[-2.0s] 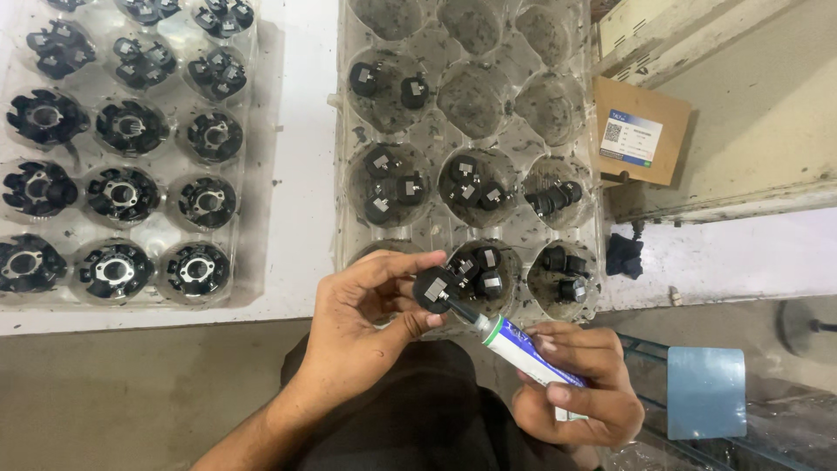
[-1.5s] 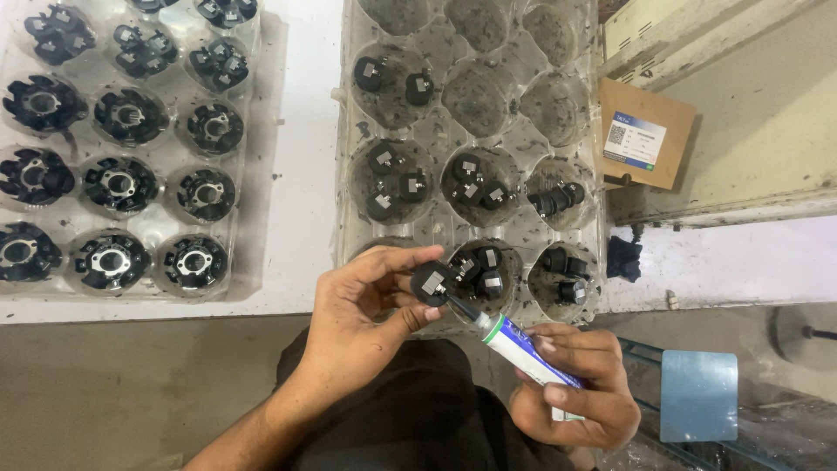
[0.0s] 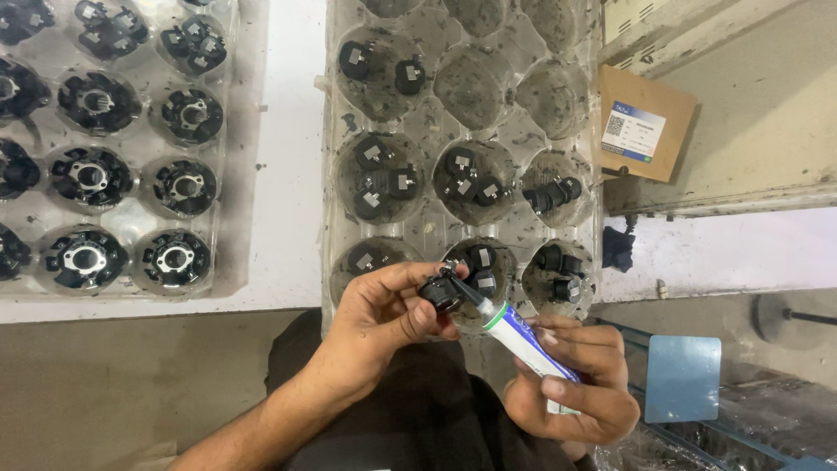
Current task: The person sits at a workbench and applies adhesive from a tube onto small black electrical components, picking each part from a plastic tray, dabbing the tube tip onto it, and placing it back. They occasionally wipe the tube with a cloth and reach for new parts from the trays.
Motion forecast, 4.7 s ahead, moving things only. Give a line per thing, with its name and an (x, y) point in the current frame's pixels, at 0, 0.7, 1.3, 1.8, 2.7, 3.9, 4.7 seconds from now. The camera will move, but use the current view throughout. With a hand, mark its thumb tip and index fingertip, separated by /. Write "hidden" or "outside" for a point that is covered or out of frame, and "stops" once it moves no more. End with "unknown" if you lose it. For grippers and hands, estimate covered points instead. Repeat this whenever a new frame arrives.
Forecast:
white and blue adhesive tube: (526, 344) (577, 338) (629, 322) (627, 304) (629, 277) (628, 338) (636, 355)
small black electrical component: (441, 292) (367, 80) (371, 90) (382, 102) stops
small black electrical component: (488, 192) (488, 192) (488, 192) (470, 185) (561, 276) (577, 310) (566, 310)
left hand: (434, 308)/(456, 273) (366, 103)/(339, 66) (388, 112)/(352, 81) (450, 203)/(451, 172) (556, 289)/(543, 232) (566, 326)/(572, 277) (555, 333)/(564, 277)
right hand: (521, 343)/(558, 367) (575, 347)/(618, 358) (627, 327)/(665, 333) (624, 309)/(660, 311) (635, 296)/(663, 283) (621, 339)/(681, 349) (626, 365)/(684, 376)

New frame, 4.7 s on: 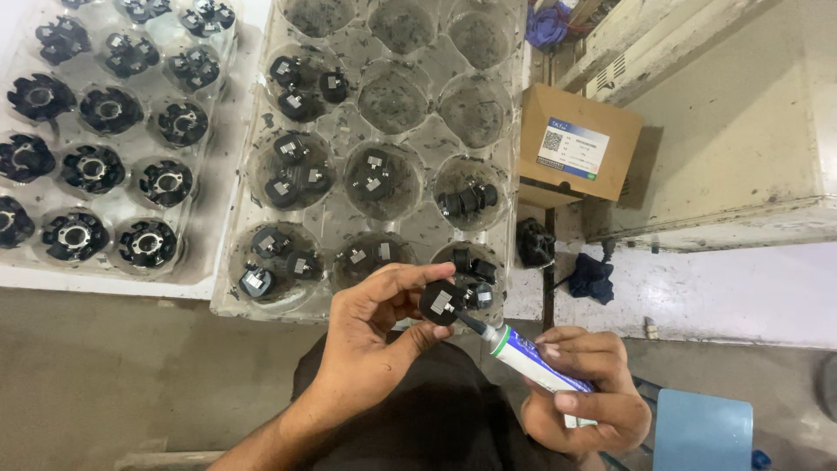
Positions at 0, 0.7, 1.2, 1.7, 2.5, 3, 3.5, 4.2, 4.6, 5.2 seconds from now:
white and blue adhesive tube: (531, 364) (533, 356) (538, 337) (532, 340) (578, 335) (562, 325) (543, 315) (568, 326) (537, 317) (518, 346)
small black electrical component: (442, 302) (433, 289) (438, 293) (444, 295) (399, 210) (407, 194) stops
small black electrical component: (373, 184) (373, 184) (373, 184) (373, 184) hidden hidden hidden (345, 217) (402, 280) (421, 287)
left hand: (446, 331)/(450, 271) (444, 322)/(443, 261) (446, 316)/(451, 270) (447, 320)/(462, 282) (399, 235)/(398, 194) (404, 207)/(402, 180) (386, 197)/(358, 177) (367, 235)/(351, 201) (424, 301)/(393, 238) (434, 310)/(426, 261)
right hand: (526, 375)/(570, 387) (526, 352)/(569, 376) (533, 332)/(581, 356) (527, 336)/(566, 359) (573, 336)/(624, 355) (559, 330)/(604, 345) (540, 318)/(580, 328) (574, 331)/(605, 334) (524, 331)/(568, 329) (512, 341)/(553, 363)

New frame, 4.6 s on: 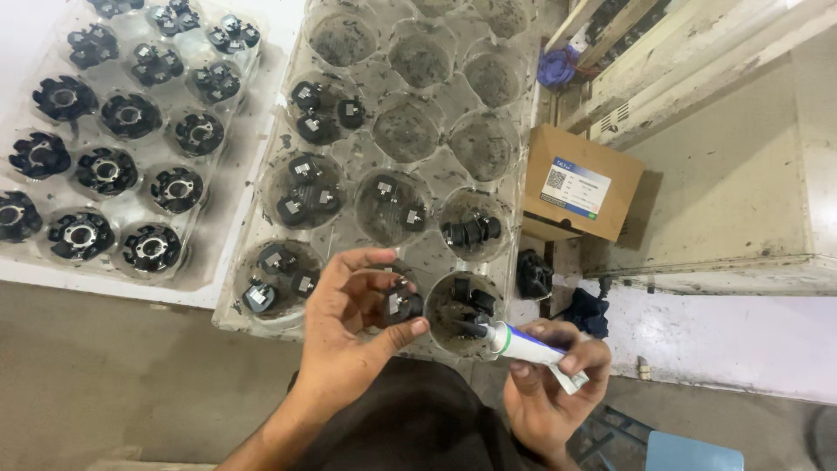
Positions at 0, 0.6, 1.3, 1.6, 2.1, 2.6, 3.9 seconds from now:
white and blue adhesive tube: (531, 351) (511, 378) (513, 383) (515, 380) (515, 369) (537, 359) (525, 352)
small black electrical component: (402, 305) (420, 313) (431, 316) (431, 310) (433, 303) (443, 317) (437, 309)
left hand: (422, 326)/(395, 262) (430, 336)/(426, 288) (439, 343)/(441, 287) (441, 337)/(443, 282) (446, 329)/(441, 276) (447, 336)/(446, 289) (434, 322)/(440, 286)
right hand: (518, 363)/(561, 365) (506, 373)/(545, 398) (519, 395)/(539, 405) (522, 391)/(540, 403) (526, 378)/(543, 390) (529, 351)/(570, 381) (522, 347)/(556, 371)

